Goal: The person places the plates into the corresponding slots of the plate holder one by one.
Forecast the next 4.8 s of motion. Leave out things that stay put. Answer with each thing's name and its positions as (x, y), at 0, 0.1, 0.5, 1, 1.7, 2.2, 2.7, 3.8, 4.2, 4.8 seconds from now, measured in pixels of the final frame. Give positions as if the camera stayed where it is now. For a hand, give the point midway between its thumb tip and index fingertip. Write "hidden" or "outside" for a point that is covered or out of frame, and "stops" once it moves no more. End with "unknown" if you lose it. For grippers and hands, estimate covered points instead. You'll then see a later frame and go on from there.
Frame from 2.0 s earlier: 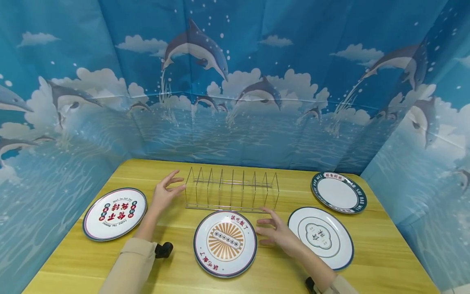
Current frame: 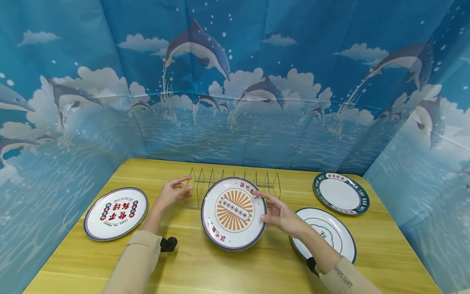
white plate with orange sunburst: (234, 213) (235, 204) (229, 175) (216, 165) (210, 165) (206, 178) stops
right hand: (263, 204) (262, 196) (250, 171) (227, 162) (212, 163) (208, 174) (208, 175) (358, 197) (357, 215) (347, 227)

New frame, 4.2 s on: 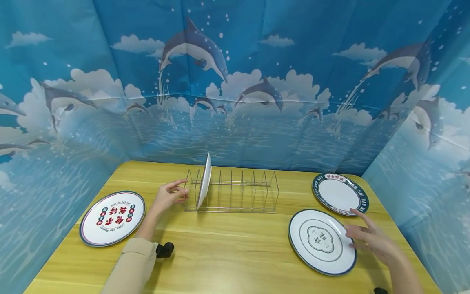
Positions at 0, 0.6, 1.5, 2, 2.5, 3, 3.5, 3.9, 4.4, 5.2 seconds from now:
white plate with black floral emblem: (322, 241) (322, 241) (323, 237) (329, 214) (307, 173) (254, 167) (230, 166) (219, 172) (217, 179) (216, 181)
right hand: (357, 216) (347, 229) (352, 232) (364, 212) (341, 174) (281, 162) (245, 160) (228, 165) (220, 176) (254, 163)

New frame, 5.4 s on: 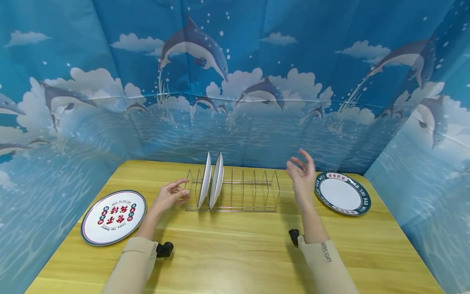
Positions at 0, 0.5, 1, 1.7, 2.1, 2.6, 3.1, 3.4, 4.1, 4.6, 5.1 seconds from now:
plate with dark teal lettered rim: (342, 194) (342, 194) (342, 193) (343, 193) (345, 194) (333, 168) (277, 165) (253, 169) (233, 172) (228, 181) (227, 181)
right hand: (301, 156) (384, 184) (377, 198) (366, 204) (372, 199) (364, 175) (306, 165) (277, 167) (242, 172) (232, 182) (232, 183)

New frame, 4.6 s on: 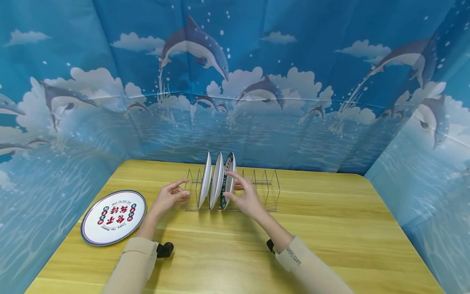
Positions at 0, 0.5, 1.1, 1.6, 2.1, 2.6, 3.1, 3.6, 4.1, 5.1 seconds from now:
white plate with large red characters: (113, 218) (113, 218) (113, 218) (113, 218) (114, 218) (115, 217) (133, 221) (141, 200) (161, 177) (278, 145)
left hand: (196, 186) (196, 186) (139, 195) (82, 220) (88, 224) (99, 227) (118, 226) (127, 210) (147, 189) (195, 184)
right hand: (232, 182) (232, 182) (213, 199) (185, 208) (176, 205) (172, 206) (165, 215) (170, 196) (186, 173) (299, 153)

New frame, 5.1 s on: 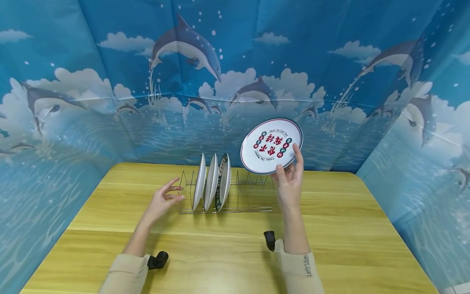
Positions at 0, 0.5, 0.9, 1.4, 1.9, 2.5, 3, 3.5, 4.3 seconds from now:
white plate with large red characters: (272, 146) (251, 168) (240, 173) (234, 182) (242, 179) stops
metal wire plate rack: (226, 192) (226, 192) (226, 192) (226, 192) (226, 192) (230, 192) (238, 198) stops
left hand: (189, 187) (190, 188) (190, 189) (191, 189) (190, 189) (194, 193) (221, 216) (222, 214) (213, 196)
right hand: (293, 154) (270, 168) (251, 172) (242, 183) (252, 178) (277, 182) (278, 166) (284, 167) (228, 214)

